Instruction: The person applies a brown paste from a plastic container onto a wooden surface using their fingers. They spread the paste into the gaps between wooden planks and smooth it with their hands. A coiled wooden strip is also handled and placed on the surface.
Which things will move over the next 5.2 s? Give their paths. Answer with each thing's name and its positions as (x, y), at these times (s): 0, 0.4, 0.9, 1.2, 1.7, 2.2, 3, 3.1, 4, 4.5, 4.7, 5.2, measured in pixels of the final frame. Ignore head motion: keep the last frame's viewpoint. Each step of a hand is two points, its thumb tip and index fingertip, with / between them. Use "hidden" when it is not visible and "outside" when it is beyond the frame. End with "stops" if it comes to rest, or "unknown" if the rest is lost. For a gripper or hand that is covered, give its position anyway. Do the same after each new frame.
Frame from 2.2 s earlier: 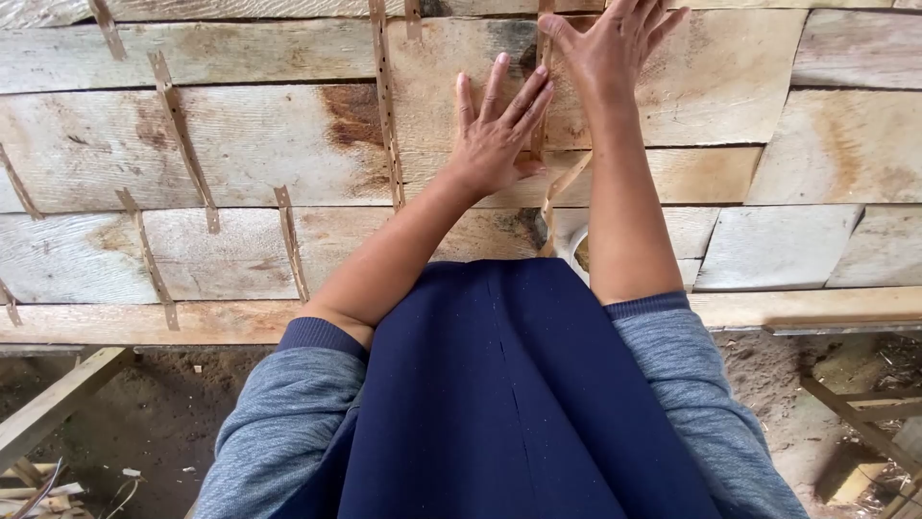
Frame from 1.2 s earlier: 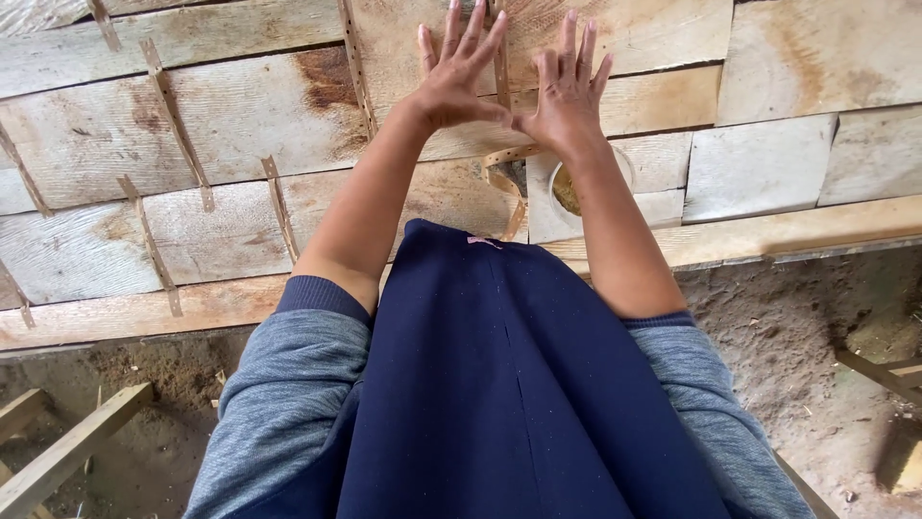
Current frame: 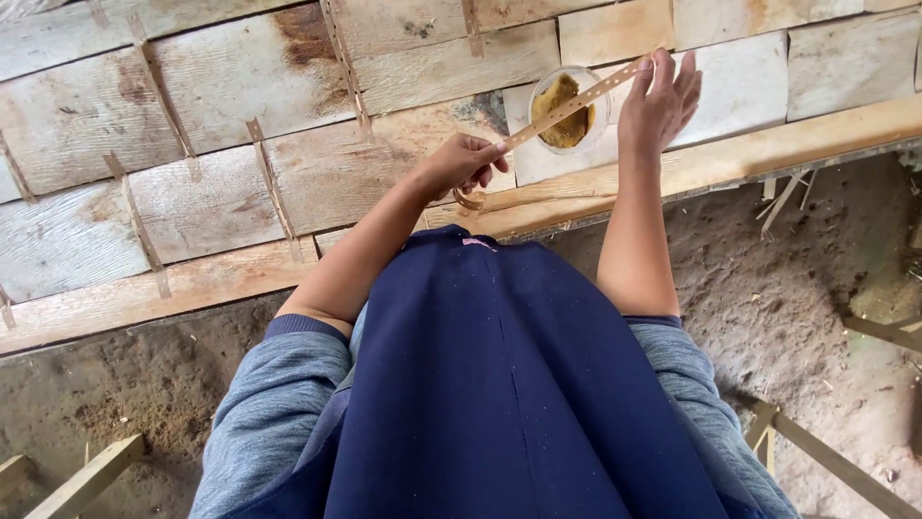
perforated brown paper tape strip: (536, 127) (546, 125) (593, 75) (600, 80) (560, 159) (565, 134) (393, 224) (370, 229) (359, 238) (332, 271) (336, 272) (340, 270)
left hand: (507, 146)/(504, 173) (528, 141)/(524, 169) (560, 112)/(565, 137) (558, 115)/(562, 137) (605, 77)/(596, 122) (569, 150)/(583, 135) (355, 260)/(352, 229) (338, 256)/(309, 228) (327, 269)/(321, 258) (321, 270)/(292, 261) (324, 270)/(294, 262) (328, 268)/(318, 267)
right hand: (647, 57)/(651, 50) (665, 57)/(658, 54) (562, 148)/(561, 96) (551, 150)/(561, 98) (557, 154)/(560, 99) (581, 135)/(553, 145) (367, 214)/(362, 216) (371, 242)/(374, 238) (361, 265)/(364, 241) (331, 279)/(338, 291) (338, 273)/(344, 286) (341, 273)/(349, 287)

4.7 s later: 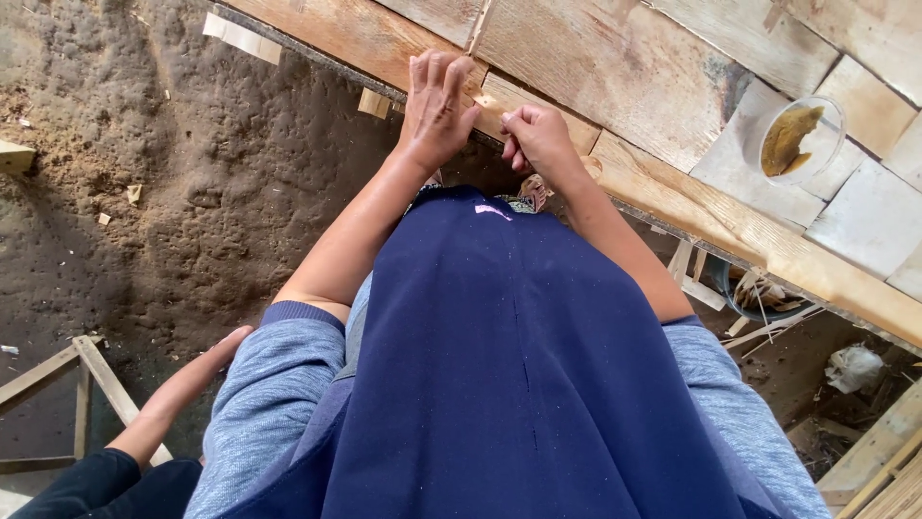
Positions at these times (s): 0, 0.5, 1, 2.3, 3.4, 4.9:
perforated brown paper tape strip: (497, 115) (498, 116) (501, 122) (553, 157) (490, 94) (570, 140)
left hand: (471, 106)/(470, 70) (476, 107)/(476, 97) (482, 112)/(481, 89) (487, 135)/(490, 94) (461, 100)/(462, 93) (489, 127)/(490, 94)
right hand: (502, 116)/(502, 134) (502, 119)/(502, 138) (503, 124)/(502, 142) (530, 109)/(531, 130) (475, 104)/(498, 118) (502, 89)/(505, 107)

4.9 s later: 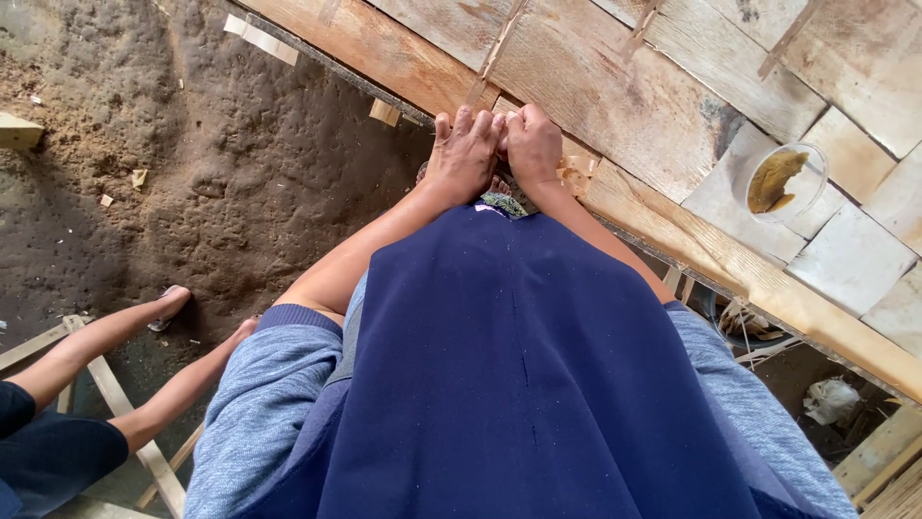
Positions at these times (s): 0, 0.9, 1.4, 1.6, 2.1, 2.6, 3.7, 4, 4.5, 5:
perforated brown paper tape strip: (569, 167) (577, 163) (550, 176) (557, 168) (578, 147) (659, 140) (746, 196) (742, 179) (803, 191) (808, 188)
left hand: (495, 149)/(498, 119) (490, 144)/(490, 123) (502, 78)/(546, 36) (575, 75)/(582, 27) (556, 72)/(574, 25) (661, 128)/(658, 91) (701, 202)/(697, 203) (702, 179)/(696, 184) (784, 188)/(779, 199) (794, 182)/(822, 130)
right hand: (509, 115)/(511, 131) (513, 120)/(530, 119) (549, 122)/(543, 115) (554, 124)/(554, 114) (581, 98)/(576, 96) (725, 109)/(732, 79) (895, 159)/(894, 136) (912, 183)/outside (853, 224)/(866, 206) (875, 231)/(909, 207)

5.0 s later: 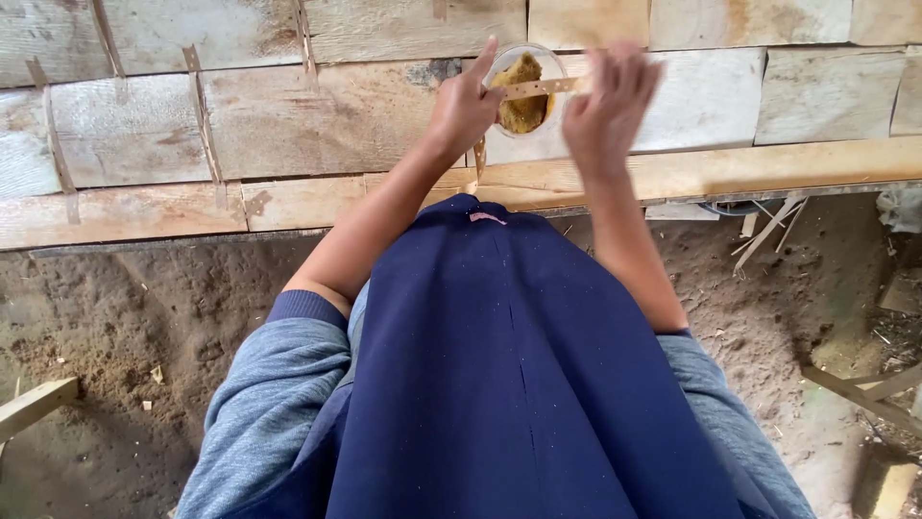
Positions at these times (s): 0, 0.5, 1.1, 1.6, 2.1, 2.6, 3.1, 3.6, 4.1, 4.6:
perforated brown paper tape strip: (513, 92) (497, 127) (426, 154) (393, 273) (392, 246) (375, 225) (372, 233) (371, 238) (378, 233) (380, 234)
left hand: (501, 94)/(487, 36) (491, 95)/(511, 46) (409, 140)/(420, 102) (404, 280)/(375, 232) (359, 249)/(370, 241) (362, 222)/(363, 218) (369, 235)/(359, 221) (367, 240)/(354, 220) (376, 241)/(359, 215) (382, 231)/(353, 201)
right hand: (600, 88)/(596, 52) (494, 141)/(511, 87) (499, 150)/(507, 91) (370, 173)/(374, 170) (384, 203)/(377, 210) (363, 201)/(351, 192) (353, 202)/(348, 196) (343, 211)/(351, 220) (361, 197)/(369, 201) (372, 193)/(377, 199)

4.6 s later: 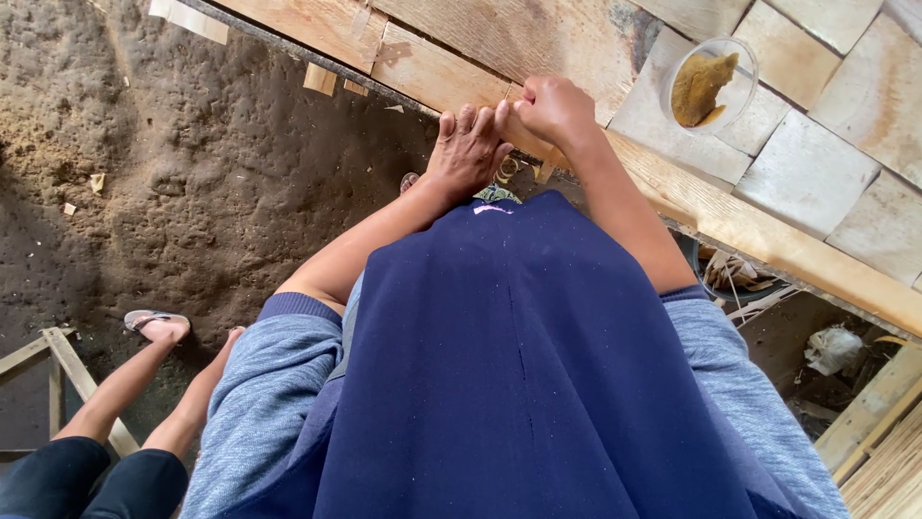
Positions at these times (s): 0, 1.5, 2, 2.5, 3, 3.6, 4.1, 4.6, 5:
perforated brown paper tape strip: (507, 150) (501, 143) (500, 145) (521, 138) (525, 170) (524, 176) (546, 176) (543, 173) (555, 174)
left hand: (509, 149)/(503, 103) (482, 132)/(481, 100) (479, 114)/(470, 110) (521, 98)/(513, 103) (483, 85)/(473, 48) (507, 149)/(512, 106) (501, 147)/(513, 110) (501, 145)/(512, 111) (495, 137)/(513, 118)
right hand: (524, 105)/(526, 114) (515, 102)/(545, 103) (536, 113)/(542, 106) (510, 120)/(524, 97) (507, 123)/(507, 138) (510, 129)/(513, 144) (517, 139)/(517, 147) (534, 148)/(541, 143) (522, 128)/(532, 136)

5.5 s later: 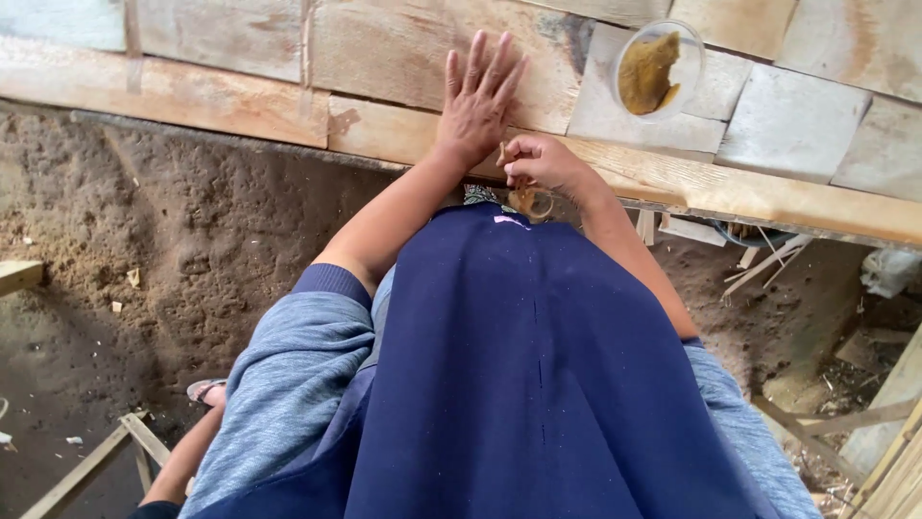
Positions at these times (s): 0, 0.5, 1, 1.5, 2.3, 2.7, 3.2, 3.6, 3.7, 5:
perforated brown paper tape strip: (521, 187) (539, 153) (592, 105) (656, 77) (648, 84) (560, 111) (477, 171) (458, 178) (458, 179) (453, 192)
left hand: (514, 98)/(526, 55) (513, 97)/(515, 48) (593, 108)/(588, 122) (648, 73)/(628, 111) (708, 35)/(686, 75) (563, 118)/(577, 120) (435, 146)/(443, 141) (438, 144)/(461, 103) (434, 138)/(464, 106) (467, 149)/(471, 111)
right hand: (508, 171)/(504, 165) (552, 115)/(541, 109) (676, 72)/(670, 76) (797, 70)/(834, 55) (619, 124)/(655, 65) (617, 72)/(577, 67) (478, 161)/(472, 166) (458, 177)/(450, 182) (456, 176)/(450, 183) (447, 180)/(446, 198)

